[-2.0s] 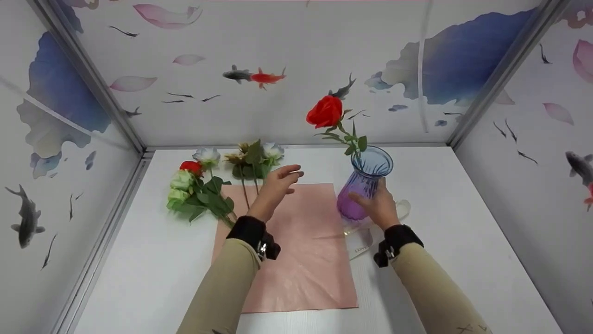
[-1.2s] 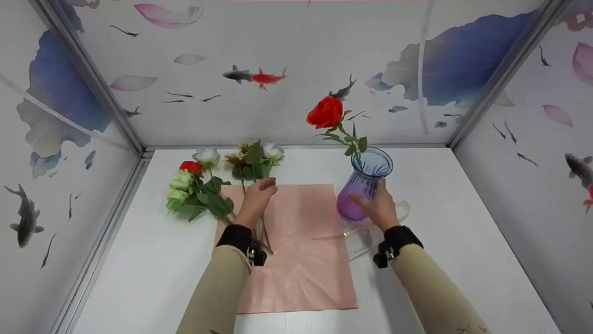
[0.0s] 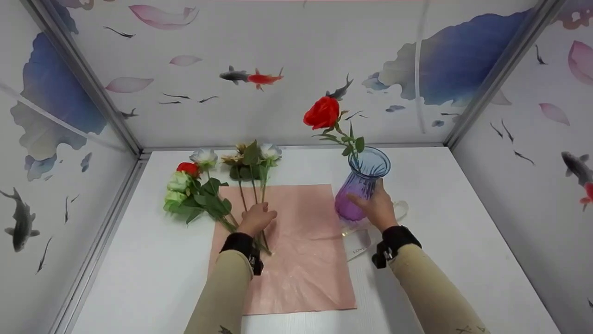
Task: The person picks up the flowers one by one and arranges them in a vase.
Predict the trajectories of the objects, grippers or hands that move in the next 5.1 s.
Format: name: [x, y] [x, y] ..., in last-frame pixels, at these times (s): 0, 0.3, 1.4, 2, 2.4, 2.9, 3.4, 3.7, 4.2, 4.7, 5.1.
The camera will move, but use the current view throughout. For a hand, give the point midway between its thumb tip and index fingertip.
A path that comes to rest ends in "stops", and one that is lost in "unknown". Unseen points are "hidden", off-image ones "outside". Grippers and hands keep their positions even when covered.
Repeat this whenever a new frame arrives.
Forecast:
pale blue-white rose: [264, 172] [264, 172] [268, 172] [266, 173] [261, 179] [250, 179] [244, 175] [242, 173] [242, 165] [249, 153] [252, 144]
left hand: [276, 208] [275, 209] [279, 199] [285, 208] [285, 206] [279, 204] [277, 195] [278, 189] [283, 178] [295, 166] [300, 155]

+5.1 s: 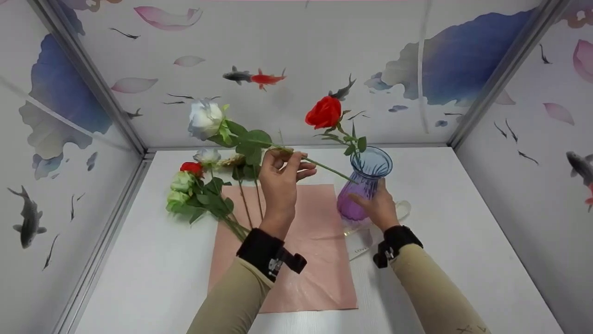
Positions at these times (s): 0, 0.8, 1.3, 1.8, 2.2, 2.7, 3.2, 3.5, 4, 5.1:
pale blue-white rose: [254, 143] [260, 136] [275, 129] [295, 129] [303, 134] [307, 135] [304, 144] [305, 142] [305, 143] [316, 140]
left hand: [302, 154] [309, 145] [321, 142] [337, 149] [344, 154] [348, 154] [346, 152] [346, 153] [339, 151] [346, 152]

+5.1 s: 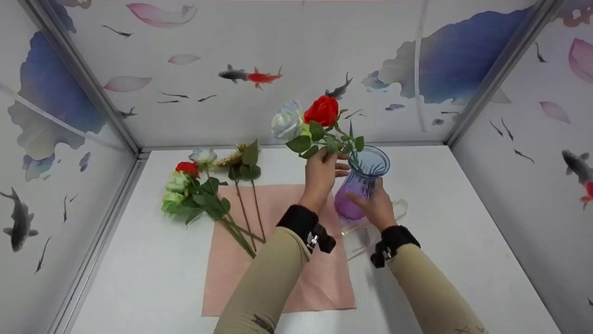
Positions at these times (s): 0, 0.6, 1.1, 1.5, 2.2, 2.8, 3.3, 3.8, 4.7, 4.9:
pale blue-white rose: [313, 139] [320, 135] [322, 130] [329, 124] [326, 137] stops
left hand: [344, 151] [347, 150] [346, 153] [351, 155] [349, 162] [294, 183] [264, 194] [271, 207] [269, 217] [269, 215]
right hand: [366, 183] [364, 186] [361, 191] stops

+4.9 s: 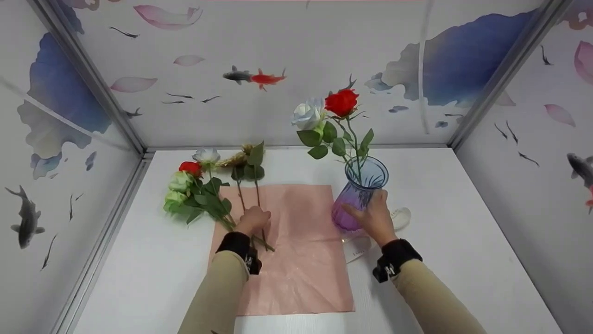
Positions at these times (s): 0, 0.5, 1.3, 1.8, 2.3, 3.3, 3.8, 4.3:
yellow sunflower: [256, 173] [256, 174] [256, 175] [261, 177] [268, 185] [279, 177] [262, 155] [250, 145]
left hand: [271, 215] [275, 220] [273, 214] [277, 204] [280, 199] [290, 202] [284, 189] [290, 176]

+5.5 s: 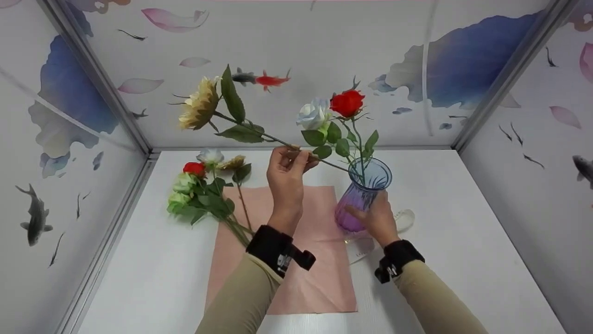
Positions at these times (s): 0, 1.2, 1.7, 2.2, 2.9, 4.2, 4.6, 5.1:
yellow sunflower: [253, 131] [299, 133] [308, 137] [305, 135] [317, 139] [338, 130] [337, 130] [334, 135]
red rose: [358, 135] [358, 135] [358, 135] [358, 135] [358, 135] [371, 144] stops
left hand: [309, 153] [340, 161] [346, 165] [342, 163] [348, 166] [354, 165] stops

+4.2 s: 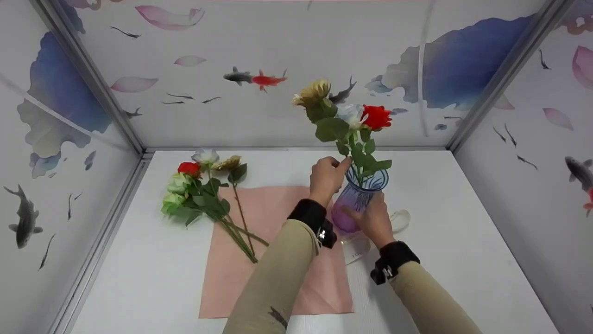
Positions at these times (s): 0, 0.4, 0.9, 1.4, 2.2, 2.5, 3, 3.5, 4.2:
left hand: [351, 166] [352, 168] [350, 169] [328, 180] [274, 189] [261, 194] [255, 199] [259, 207] [257, 210]

